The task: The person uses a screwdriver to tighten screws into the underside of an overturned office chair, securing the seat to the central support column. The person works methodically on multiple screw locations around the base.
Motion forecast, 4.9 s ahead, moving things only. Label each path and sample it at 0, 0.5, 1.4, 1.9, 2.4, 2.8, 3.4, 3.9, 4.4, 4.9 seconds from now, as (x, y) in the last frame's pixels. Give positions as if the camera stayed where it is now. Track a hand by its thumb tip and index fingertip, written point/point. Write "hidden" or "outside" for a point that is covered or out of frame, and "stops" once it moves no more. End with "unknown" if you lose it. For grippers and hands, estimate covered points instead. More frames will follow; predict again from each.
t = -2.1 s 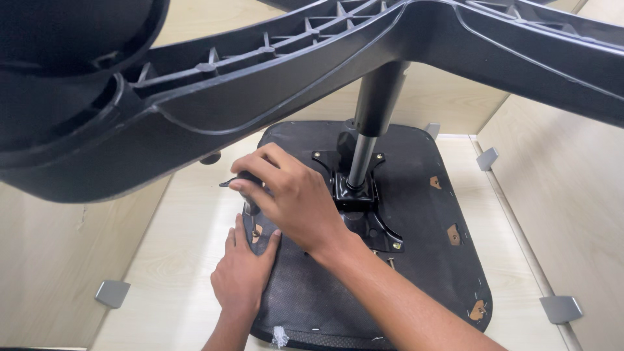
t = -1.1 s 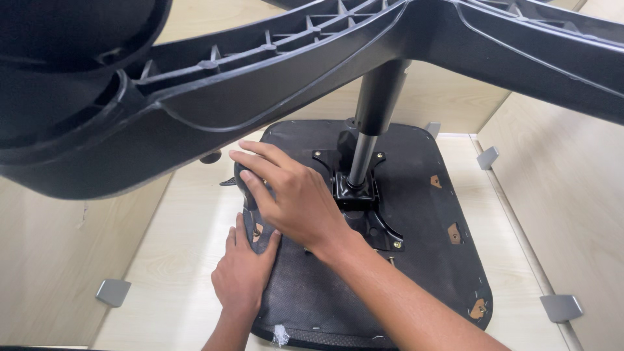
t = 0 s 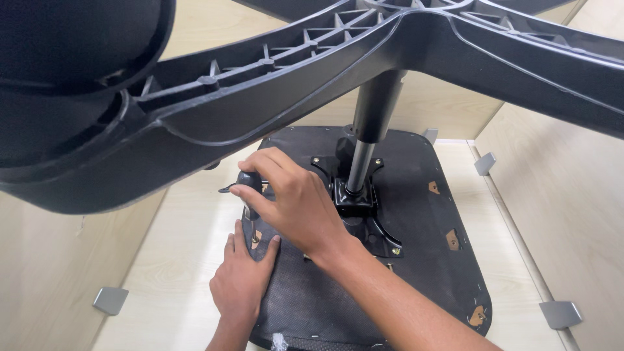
right hand: (235, 190)/(243, 171) (245, 191)/(237, 170) (243, 193)/(239, 179) (239, 194)/(234, 181) (231, 197)/(231, 180) (236, 200)/(233, 183) (232, 189)/(231, 169) (232, 197)/(230, 175) (241, 193)/(224, 169) (244, 186)/(224, 162)

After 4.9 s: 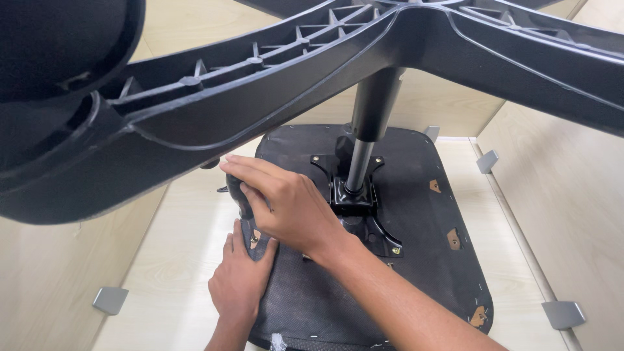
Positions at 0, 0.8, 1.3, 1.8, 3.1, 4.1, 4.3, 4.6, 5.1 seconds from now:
black-handled screwdriver: (243, 203) (246, 204) (243, 207) (245, 205) (253, 200) (247, 202) (253, 198) (286, 186) (328, 181)
left hand: (278, 239)/(235, 221) (278, 238)/(235, 223) (277, 239)/(235, 221) (277, 238)/(234, 222) (277, 239)/(234, 222) (278, 238)/(236, 222) (278, 238)/(235, 220) (276, 237)/(235, 219) (285, 250)/(267, 235)
right hand: (242, 185)/(221, 161) (233, 191)/(243, 175) (230, 196)/(225, 177) (229, 191)/(228, 170) (229, 186)/(248, 173) (218, 189)/(230, 173) (234, 194)/(244, 167) (277, 162)/(284, 135) (321, 145)/(325, 125)

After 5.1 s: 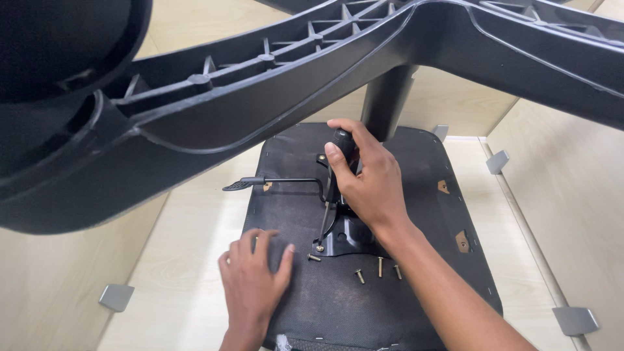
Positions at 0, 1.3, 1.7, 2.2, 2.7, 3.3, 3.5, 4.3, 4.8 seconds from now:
black-handled screwdriver: (334, 182) (318, 156) (316, 169) (313, 179) (317, 195) (318, 203) (318, 202) (317, 187) (300, 141)
brass screw: (314, 257) (270, 181) hidden hidden hidden hidden hidden (263, 185) (265, 185)
left hand: (290, 252)/(272, 236) (277, 173)/(270, 165) (264, 172)/(250, 160) (264, 188)/(254, 181) (267, 183)/(249, 175) (252, 176)/(244, 169) (255, 188)/(248, 177) (264, 176)/(250, 169) (260, 184)/(261, 174)
right hand: (327, 146)/(332, 124) (315, 127)/(329, 106) (311, 145)/(324, 119) (306, 154)/(318, 128) (314, 166)/(325, 144) (315, 174)/(324, 151) (315, 172)/(324, 150) (315, 159)/(323, 136) (302, 128)/(318, 97)

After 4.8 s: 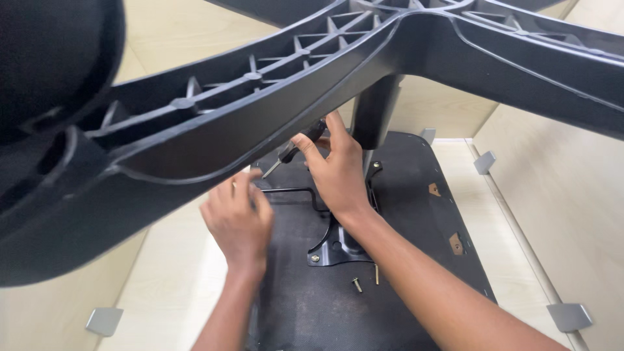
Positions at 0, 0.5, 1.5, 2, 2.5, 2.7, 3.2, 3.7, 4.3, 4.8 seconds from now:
black-handled screwdriver: (292, 150) (283, 156) (275, 162) (271, 165) (272, 165) (271, 164) (270, 165) (267, 166) (263, 183) (261, 183)
left hand: (252, 195)/(253, 185) (284, 214)/(264, 192) (285, 210)/(262, 190) (284, 210)/(261, 189) (285, 211)/(262, 190) (285, 210)/(262, 189) (285, 211)/(262, 188) (285, 211)/(262, 189) (296, 230)/(273, 208) (296, 231)/(273, 210)
right hand: (293, 137)/(308, 105) (287, 135)/(294, 121) (278, 141)/(280, 137) (279, 147)/(278, 142) (280, 145)/(280, 139) (278, 145)/(278, 140) (279, 146)/(278, 140) (279, 145)/(280, 144) (273, 135)/(274, 131) (271, 135)/(275, 134)

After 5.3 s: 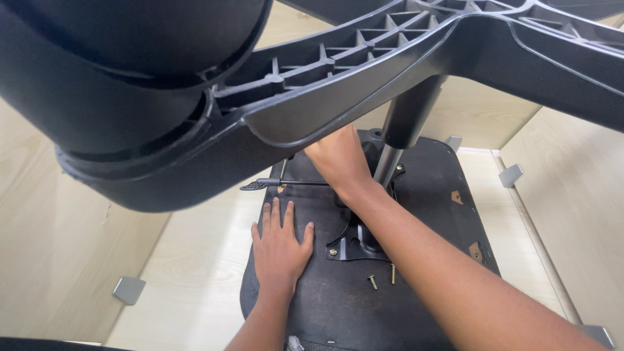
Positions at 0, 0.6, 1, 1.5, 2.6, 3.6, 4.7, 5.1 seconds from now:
right hand: (305, 129)/(305, 125) (308, 131)/(318, 142) (311, 144)/(307, 132) (315, 142)/(315, 128) (297, 137)/(305, 130) (312, 129)/(311, 124) (302, 132)/(303, 129) (292, 134)/(300, 127)

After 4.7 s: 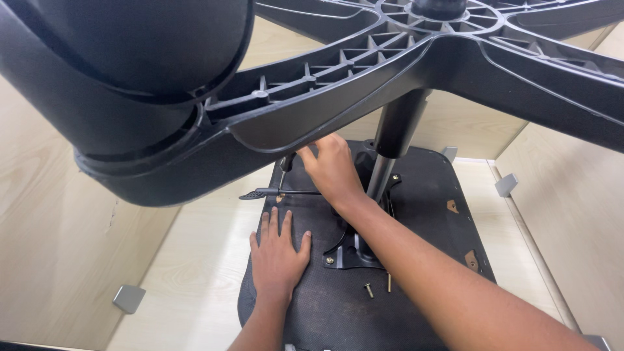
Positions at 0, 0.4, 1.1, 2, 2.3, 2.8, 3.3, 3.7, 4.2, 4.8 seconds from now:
right hand: (298, 142)/(299, 139) (288, 144)/(296, 137) (300, 151)/(298, 141) (303, 147)/(301, 143) (301, 147)/(301, 140) (296, 154)/(307, 142) (297, 153)/(298, 139) (292, 157)/(295, 140) (288, 149)/(294, 138) (291, 156)/(294, 130)

